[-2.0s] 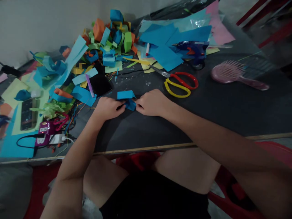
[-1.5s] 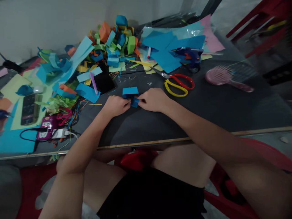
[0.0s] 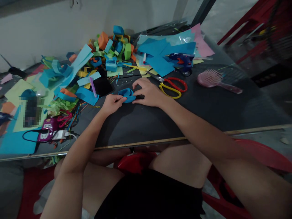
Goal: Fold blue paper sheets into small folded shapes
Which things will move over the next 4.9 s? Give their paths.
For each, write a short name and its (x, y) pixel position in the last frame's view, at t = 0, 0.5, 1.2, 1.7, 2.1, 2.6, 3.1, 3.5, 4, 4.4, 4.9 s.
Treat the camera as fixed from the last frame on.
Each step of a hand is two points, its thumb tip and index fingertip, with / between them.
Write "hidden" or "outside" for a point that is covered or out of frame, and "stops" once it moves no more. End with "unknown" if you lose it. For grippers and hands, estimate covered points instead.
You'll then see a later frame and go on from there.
left hand: (127, 97)/(120, 108) (128, 99)/(120, 106) (127, 95)/(116, 104) (126, 96)/(119, 104) (127, 94)/(119, 104) (126, 95)/(121, 104) (131, 102)/(130, 90) (129, 100)/(128, 97) (129, 103)/(126, 104) (130, 101)/(129, 102) (130, 102)/(128, 105)
right hand: (132, 102)/(132, 99) (131, 104)/(135, 103) (132, 107)/(135, 102) (131, 107)/(134, 105) (130, 105)/(134, 103) (129, 104)/(127, 98) (131, 101)/(130, 100) (131, 100)/(130, 97) (130, 101)/(133, 102) (131, 102)/(133, 101) (132, 100)/(136, 103)

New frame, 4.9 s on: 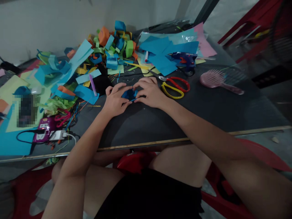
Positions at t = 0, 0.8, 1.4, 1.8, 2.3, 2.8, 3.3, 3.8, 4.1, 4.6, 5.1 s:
small folded blue paper box: (130, 95) (130, 94) (132, 95) (132, 97) (132, 97) (135, 105) (132, 104) (132, 104) (135, 106) (125, 96) (124, 94)
left hand: (131, 101)/(129, 104) (124, 99)/(126, 97) (125, 100)/(130, 102) (120, 96)/(129, 98) (129, 97)/(130, 93) (130, 96)/(132, 95) (129, 97)/(129, 98) (129, 98)/(131, 99) (133, 101)/(135, 99) (123, 93)/(125, 87) (124, 91)/(123, 86)
right hand: (133, 100)/(137, 102) (135, 99)/(135, 100) (135, 103)/(135, 103) (134, 110)/(128, 98) (135, 97)/(139, 97) (138, 101)/(137, 103) (132, 97)/(130, 96) (135, 98)/(133, 97) (137, 99)/(133, 98) (131, 88)/(129, 84) (127, 97)/(124, 89)

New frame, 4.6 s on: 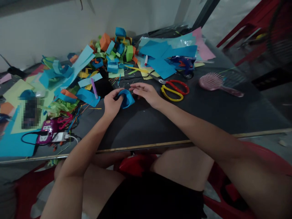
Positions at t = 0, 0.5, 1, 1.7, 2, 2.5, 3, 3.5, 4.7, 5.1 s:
small folded blue paper box: (125, 99) (124, 97) (124, 94) (124, 92) (127, 94) (123, 86) (121, 84) (124, 82) (121, 81) (121, 82)
blue paper sheets: (155, 49) (155, 49) (155, 49) (155, 49) (155, 49) (155, 49) (155, 49) (155, 49) (151, 50) (150, 36)
left hand: (123, 95)/(125, 90) (124, 94)/(124, 89) (121, 98)/(121, 95) (114, 86)/(120, 80) (122, 88)/(123, 79) (126, 94)/(119, 79) (125, 89)/(115, 79) (127, 89)/(116, 76) (124, 87)/(115, 76) (125, 87)/(116, 77)
right hand: (132, 91)/(129, 87) (127, 99)/(124, 92) (126, 98)/(125, 95) (125, 92)/(123, 89) (126, 90)/(126, 87) (128, 85)/(130, 80) (131, 84)/(132, 79) (130, 87)/(132, 79) (157, 51)/(168, 47) unknown

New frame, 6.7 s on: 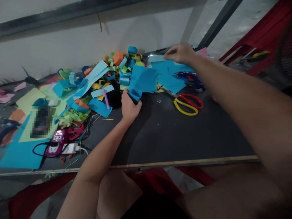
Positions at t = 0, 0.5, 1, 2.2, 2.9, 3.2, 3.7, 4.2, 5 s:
small folded blue paper box: (135, 95) (137, 99) (119, 94) (114, 94) stops
blue paper sheet: (164, 67) (165, 57) (166, 43) (138, 96) (144, 103) (145, 102) (145, 103) (147, 104) (150, 106)
left hand: (139, 101)/(128, 87) (140, 102)/(132, 88) (125, 98)/(118, 86) (128, 91)/(126, 94) (140, 98)/(140, 101) (144, 101)/(142, 101) (142, 100)/(140, 103) (142, 101)/(140, 107) (148, 105)/(143, 108)

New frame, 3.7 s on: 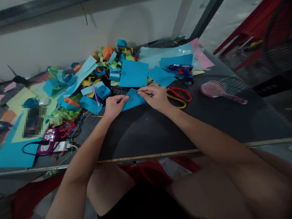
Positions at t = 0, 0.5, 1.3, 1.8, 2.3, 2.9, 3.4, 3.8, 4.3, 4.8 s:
blue paper sheet: (133, 100) (135, 101) (138, 102) (139, 101) (124, 83) (136, 86) (134, 84) (136, 83) (140, 76) (141, 77)
left hand: (129, 96)/(129, 100) (130, 98)/(128, 104) (136, 102)/(131, 105) (136, 111)/(134, 115) (130, 93)/(129, 100) (138, 98)/(137, 104) (136, 97)/(136, 103) (137, 100)/(136, 104) (134, 96)/(136, 99) (120, 90)/(133, 97)
right hand: (138, 92)/(136, 92) (136, 92)/(135, 95) (136, 92)/(135, 94) (137, 90)/(137, 93) (139, 87)/(145, 73) (152, 71)/(150, 80) (174, 59)/(155, 72) (155, 71)/(151, 80) (162, 65)/(155, 75) (161, 65)/(156, 75)

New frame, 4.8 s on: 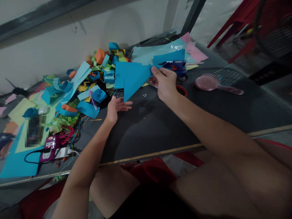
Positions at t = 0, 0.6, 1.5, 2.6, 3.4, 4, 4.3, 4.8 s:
blue paper sheet: (134, 78) (132, 80) (132, 80) (126, 98) (130, 103) (129, 102) (127, 102) (126, 101)
left hand: (114, 93)/(129, 99) (131, 99)/(130, 101) (132, 99)/(131, 101) (123, 94)/(120, 106) (123, 98)/(122, 98) (128, 99)/(121, 97) (124, 96)/(117, 92) (124, 94)/(117, 93)
right hand: (152, 65)/(149, 75) (150, 68)/(147, 75) (149, 65)/(149, 70) (127, 101)/(131, 104) (134, 99)/(130, 100) (130, 105)/(125, 94) (127, 111)/(134, 113) (125, 109)/(137, 110)

